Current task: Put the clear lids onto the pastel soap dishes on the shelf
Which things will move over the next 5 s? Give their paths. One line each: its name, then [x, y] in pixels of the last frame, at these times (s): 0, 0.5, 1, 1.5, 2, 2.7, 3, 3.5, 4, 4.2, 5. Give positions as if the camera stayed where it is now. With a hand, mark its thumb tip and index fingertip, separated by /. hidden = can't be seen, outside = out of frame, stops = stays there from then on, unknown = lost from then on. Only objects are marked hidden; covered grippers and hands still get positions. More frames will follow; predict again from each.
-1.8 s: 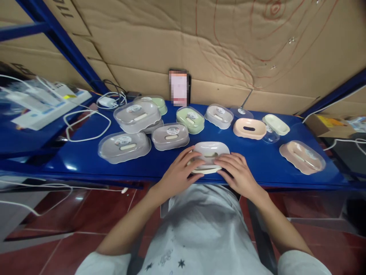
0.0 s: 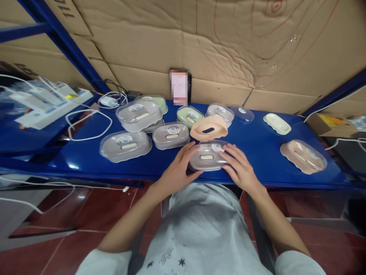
gray slotted soap tray: [209, 157] [206, 160] [205, 159] [207, 159] [210, 158] [220, 132] stops
clear lid with sticker: [210, 152] [207, 155] [205, 155] [208, 155] [211, 154] [220, 128] stops
peach slotted soap tray: [209, 129] [209, 129] [209, 129] [205, 126] [240, 139] [237, 160] [214, 155] [217, 155] [216, 161] [212, 160] [211, 160]
cream soap dish base: [277, 123] [277, 123] [277, 123] [277, 123] [277, 123] [277, 123] [269, 130] [213, 175] [212, 175] [209, 173] [209, 171]
left hand: [201, 170]/[201, 146] [202, 173]/[203, 148] [202, 173]/[200, 152] [200, 171]/[200, 152] [202, 169]/[202, 156] [220, 174]/[224, 168] [204, 170]/[202, 164] [205, 169]/[205, 163] [211, 182]/[207, 169] [210, 178]/[204, 168] [208, 174]/[206, 166]
right hand: [225, 166]/[221, 151] [221, 170]/[211, 159] [218, 171]/[209, 160] [225, 143]/[213, 134] [239, 150]/[234, 147] [250, 127]/[247, 126] [257, 136]/[260, 132] [228, 177]/[224, 174] [222, 176]/[214, 166] [218, 176]/[209, 168] [219, 176]/[210, 169]

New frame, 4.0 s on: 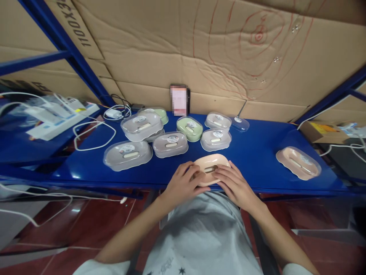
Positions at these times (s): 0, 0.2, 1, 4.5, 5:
peach slotted soap tray: [212, 167] [208, 166] [207, 167] [263, 136] [238, 121]
cream soap dish base: [209, 182] [207, 180] [206, 178] [266, 150] [259, 144]
left hand: [209, 190]/[205, 176] [208, 186]/[202, 175] [206, 181]/[204, 173] [203, 178]/[205, 172] [204, 179]/[206, 172]
right hand: [220, 183]/[211, 173] [216, 183]/[207, 175] [217, 183]/[208, 176] [265, 139]/[264, 138] [258, 146]/[254, 145]

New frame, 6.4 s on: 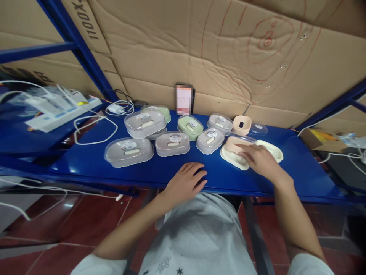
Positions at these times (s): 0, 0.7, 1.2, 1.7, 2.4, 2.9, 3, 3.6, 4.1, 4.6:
gray slotted soap tray: [210, 141] [210, 141] [210, 141] [214, 141] [214, 143] [226, 130] [229, 128] [251, 136] stops
cream soap dish base: hidden hidden hidden hidden hidden [218, 146] [218, 146] [224, 146] [229, 148] [229, 148]
clear lid with sticker: [210, 137] [210, 137] [210, 137] [213, 137] [206, 128] [203, 129] [204, 131] [211, 135] [219, 140] [219, 140]
peach slotted soap tray: [237, 146] [248, 151] [248, 151] [248, 151] [248, 151] [248, 151] [248, 151] [252, 151] [262, 150] [262, 150]
cream soap dish base: [233, 159] [233, 159] [233, 159] [233, 159] [233, 159] [233, 159] [233, 159] [242, 164] [249, 162] [266, 167]
gray slotted soap tray: [220, 124] [218, 123] [216, 124] [224, 120] [230, 123] stops
gray slotted soap tray: [173, 144] [173, 144] [173, 144] [173, 144] [173, 144] [173, 144] [173, 144] [173, 144] [179, 144] [200, 164]
clear lid with sticker: [173, 140] [173, 140] [173, 140] [173, 140] [173, 140] [173, 140] [173, 140] [173, 140] [180, 139] [200, 146]
left hand: [205, 181]/[207, 174] [205, 180]/[207, 174] [205, 181]/[206, 174] [213, 154]/[214, 139] [202, 131]/[208, 128] [195, 129]/[197, 124] [194, 130]/[199, 126] [215, 155]/[223, 145] [181, 153]/[186, 139] [199, 148]/[201, 142]
right hand: [241, 152]/[236, 147] [226, 131]/[222, 120] [223, 128]/[218, 124] [231, 122]/[226, 116] [218, 153]/[209, 145] [222, 137]/[216, 134] [229, 131]/[221, 127] [253, 165]/[244, 156] [248, 166]/[249, 153] [199, 182]/[193, 169]

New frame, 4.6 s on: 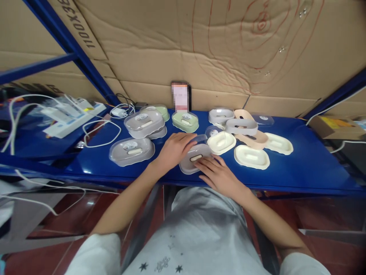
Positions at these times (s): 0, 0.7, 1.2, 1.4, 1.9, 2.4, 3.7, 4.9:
gray slotted soap tray: [195, 159] [200, 159] [239, 121] [244, 116] [247, 117] stops
clear lid with sticker: [194, 141] [220, 114] hidden hidden hidden hidden hidden hidden
cream soap dish base: hidden [195, 172] [204, 160] [208, 138] [237, 113] [219, 124] [219, 124] [216, 124]
green slotted soap tray: [185, 121] [185, 121] [185, 121] [185, 121] [192, 122] [190, 135] [237, 109] [270, 117]
clear lid with sticker: [186, 118] [186, 118] [186, 118] [186, 118] [192, 119] [191, 126] stops
cream soap dish base: hidden hidden hidden hidden hidden hidden [191, 150] [250, 111]
left hand: [196, 143]/[198, 137] [214, 118]/[218, 118] [203, 173]/[205, 165] [207, 151]/[207, 148] [197, 126]/[199, 116] [194, 124]/[192, 124] [201, 153]/[192, 147] [210, 137]/[210, 133]
right hand: [198, 177]/[192, 164] [201, 170]/[194, 165] [237, 132]/[234, 126] [250, 119]/[244, 112] [244, 126]/[241, 120] [202, 144]/[199, 135] [249, 112]/[241, 107] [273, 109]/[273, 103]

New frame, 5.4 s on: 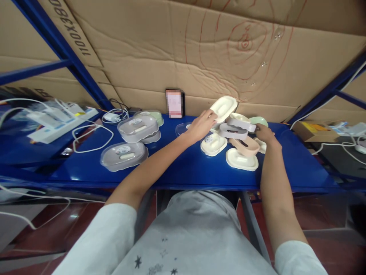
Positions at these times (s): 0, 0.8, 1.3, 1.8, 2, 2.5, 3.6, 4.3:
gray slotted soap tray: [138, 129] [145, 125] [206, 126] [197, 128] [198, 130] [226, 109] [230, 110] [230, 110]
clear lid with sticker: [137, 124] [143, 120] [205, 119] hidden hidden hidden hidden hidden
gray slotted soap tray: [124, 157] [124, 157] [124, 157] [124, 157] [124, 157] [124, 157] [176, 161] [179, 160]
clear lid with sticker: [123, 151] [123, 151] [123, 151] [123, 151] [123, 151] [123, 151] [175, 156] [203, 124]
left hand: [214, 122]/[216, 121] [151, 137]/[147, 115] [203, 141]/[202, 106] [198, 137]/[198, 130] [199, 138]/[199, 133] [193, 134]/[195, 118] [179, 172]/[173, 143] [179, 171]/[181, 163]
right hand: [250, 128]/[253, 125] [232, 121]/[228, 112] [213, 129]/[211, 117] [225, 122]/[225, 110] [204, 137]/[200, 129] [228, 120]/[225, 114] [182, 173]/[171, 160] [208, 135]/[203, 126]

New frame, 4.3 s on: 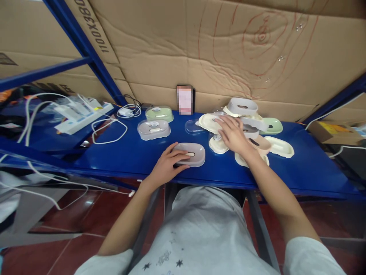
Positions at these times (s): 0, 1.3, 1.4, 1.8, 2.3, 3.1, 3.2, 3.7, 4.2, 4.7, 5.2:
gray slotted soap tray: [189, 154] [251, 103] stops
gray slotted soap tray: [154, 130] [154, 130] [154, 130] [154, 130] [159, 135] [167, 142] [166, 141] [188, 129] [181, 124] stops
clear lid with sticker: [153, 125] [153, 125] [153, 125] [153, 125] [153, 127] [152, 130] [150, 132] [146, 133] stops
left hand: [188, 166]/[190, 158] [207, 118]/[206, 117] [212, 111]/[211, 111] [210, 113]/[210, 108] unknown
right hand: [218, 132]/[213, 123] [249, 111]/[250, 101] [250, 111]/[250, 101] [255, 109]/[255, 104] [238, 114]/[238, 104] [170, 152]/[167, 143] [168, 149]/[168, 143] [188, 141]/[181, 132] [183, 148]/[180, 139] stops

